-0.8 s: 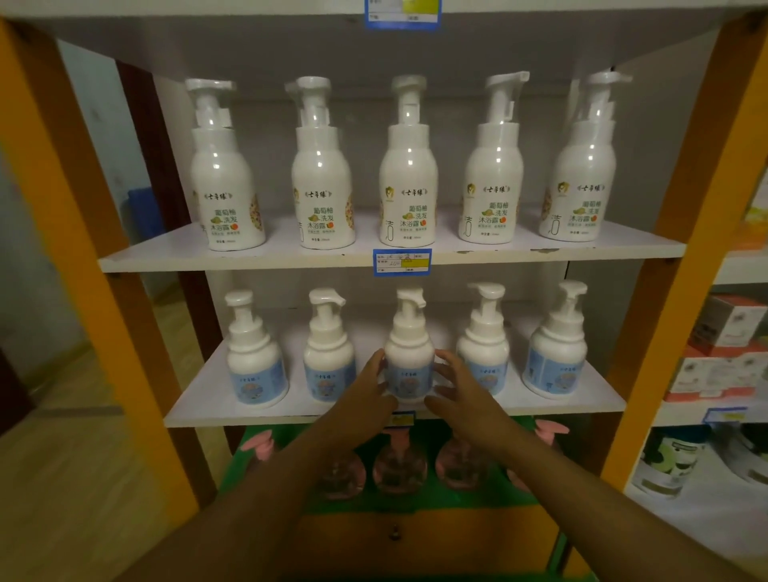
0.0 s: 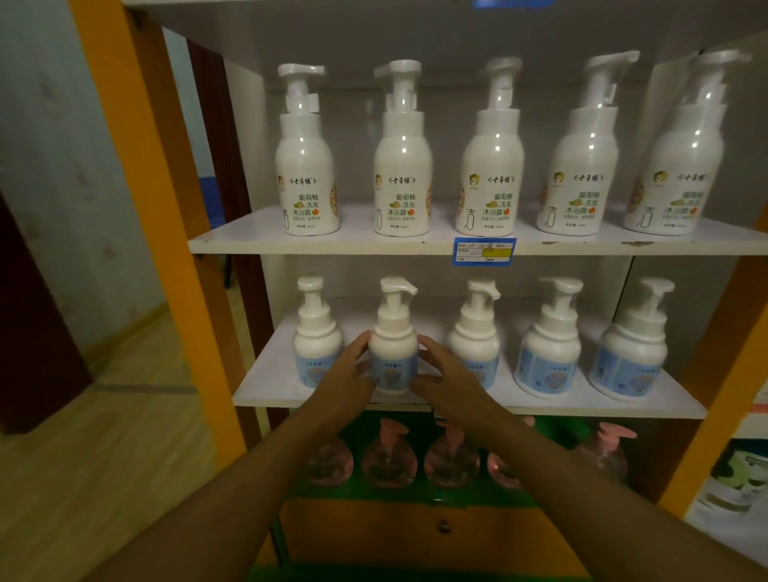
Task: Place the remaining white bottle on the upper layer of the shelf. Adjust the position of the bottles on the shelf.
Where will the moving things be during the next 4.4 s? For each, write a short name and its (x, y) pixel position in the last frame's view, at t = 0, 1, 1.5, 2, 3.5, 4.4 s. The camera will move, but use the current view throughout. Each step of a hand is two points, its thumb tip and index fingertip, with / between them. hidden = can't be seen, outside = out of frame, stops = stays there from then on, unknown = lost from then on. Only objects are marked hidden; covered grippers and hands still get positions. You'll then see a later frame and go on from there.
left hand: (373, 381)/(382, 334) (291, 382)/(291, 338) (296, 392)/(299, 337) (279, 450)/(290, 432) (361, 491)/(369, 459) (384, 489)/(392, 447)
right hand: (407, 381)/(407, 338) (331, 381)/(339, 339) (327, 386)/(336, 340) (347, 438)/(336, 414) (403, 482)/(395, 456) (399, 482)/(396, 441)

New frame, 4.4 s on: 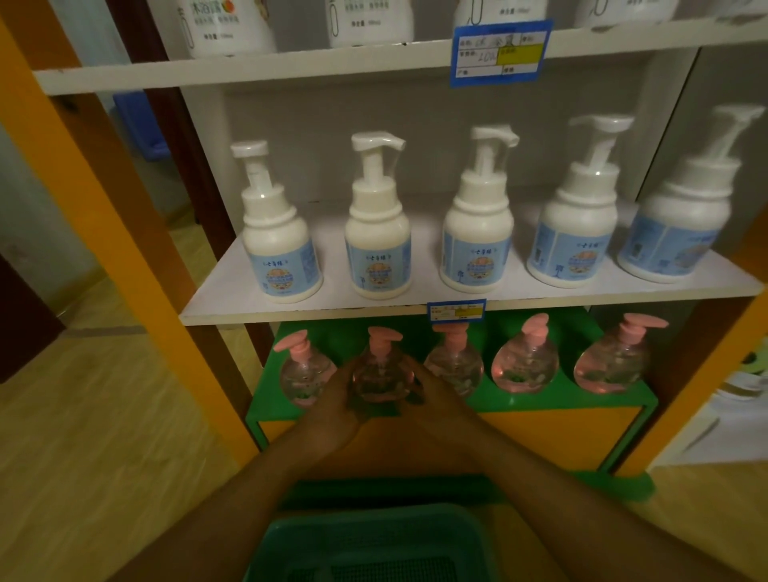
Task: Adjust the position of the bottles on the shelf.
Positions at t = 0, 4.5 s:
round pink pump bottle: (383, 371) (413, 367)
round pink pump bottle: (613, 359) (643, 356)
left hand: (376, 404)/(382, 359) (615, 394)/(600, 345)
right hand: (393, 396)/(388, 353) (654, 370)/(648, 339)

